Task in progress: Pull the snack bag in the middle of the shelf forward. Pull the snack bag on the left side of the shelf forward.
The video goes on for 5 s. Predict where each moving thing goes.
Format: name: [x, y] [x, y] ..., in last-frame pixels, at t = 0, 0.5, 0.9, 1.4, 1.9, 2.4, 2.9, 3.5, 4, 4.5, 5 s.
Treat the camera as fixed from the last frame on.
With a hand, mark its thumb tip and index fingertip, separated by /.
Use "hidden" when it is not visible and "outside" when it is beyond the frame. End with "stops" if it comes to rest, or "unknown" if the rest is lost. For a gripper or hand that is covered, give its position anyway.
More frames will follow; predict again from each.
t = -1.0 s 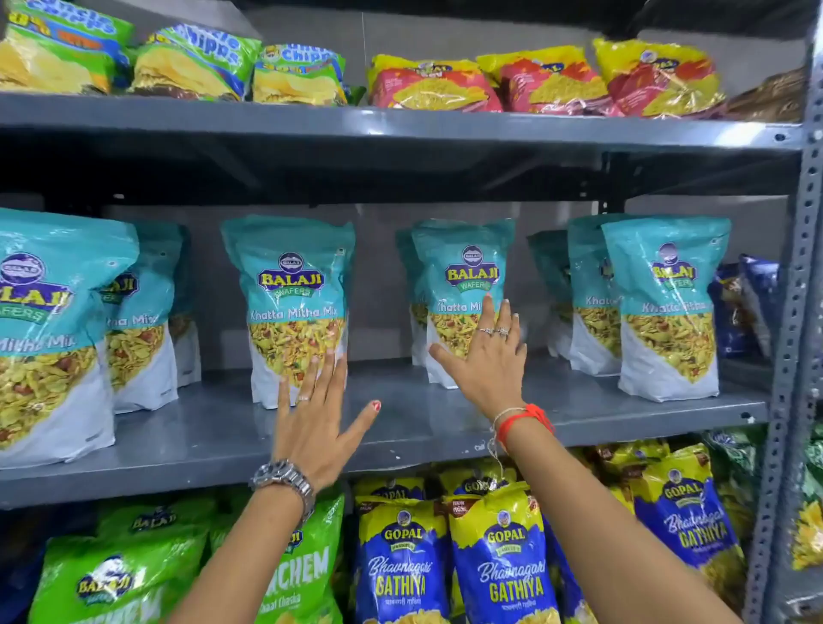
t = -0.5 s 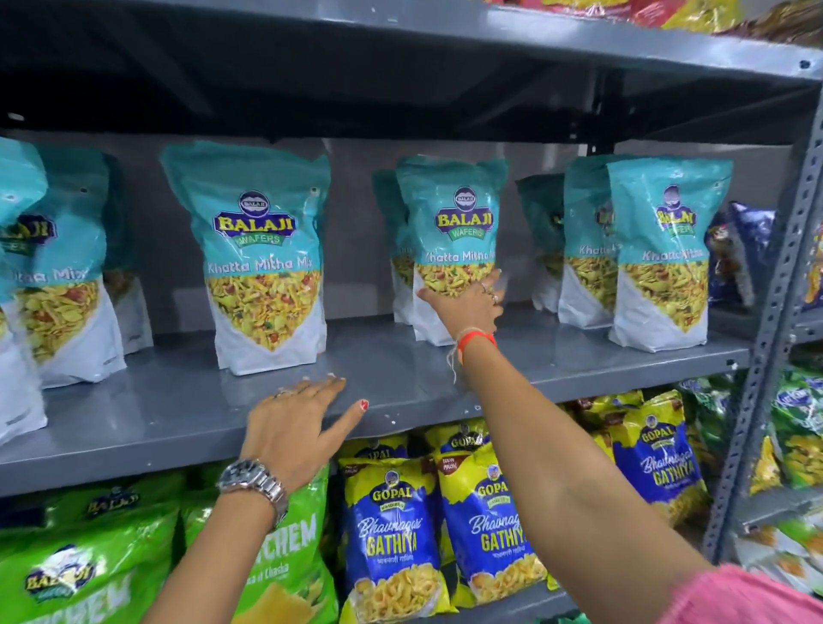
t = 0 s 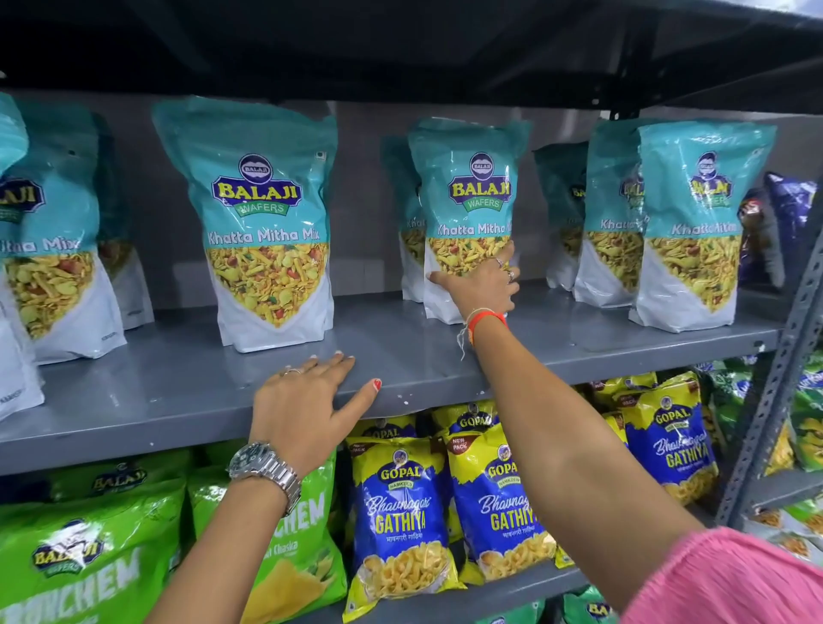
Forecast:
teal Balaji Khatta Mitha Mix bag: [471, 217] [483, 219] [501, 221] [510, 222] [507, 223] stops
teal Balaji Khatta Mitha Mix bag: [259, 224] [259, 224] [259, 224] [259, 224] [259, 224] [259, 224] [259, 224] [252, 223] [248, 227] [242, 229] [242, 232]
left hand: [377, 383]/[353, 367] [378, 386]/[351, 375] [379, 386]/[352, 374] [381, 384]/[353, 367] [379, 385]/[351, 368] [369, 389]/[345, 360] [147, 402]/[132, 386] [123, 410]/[119, 407] [122, 411]/[116, 408] [116, 410]/[114, 405] [112, 408]/[114, 396]
right hand: [429, 272]/[515, 246] [439, 281]/[526, 252] [452, 289]/[553, 260] [459, 297]/[567, 262] [458, 293]/[562, 260] [453, 292]/[563, 261] [273, 289]/[371, 260] [208, 288]/[326, 251] [204, 300]/[328, 256] [191, 313]/[335, 263] [187, 315]/[338, 265]

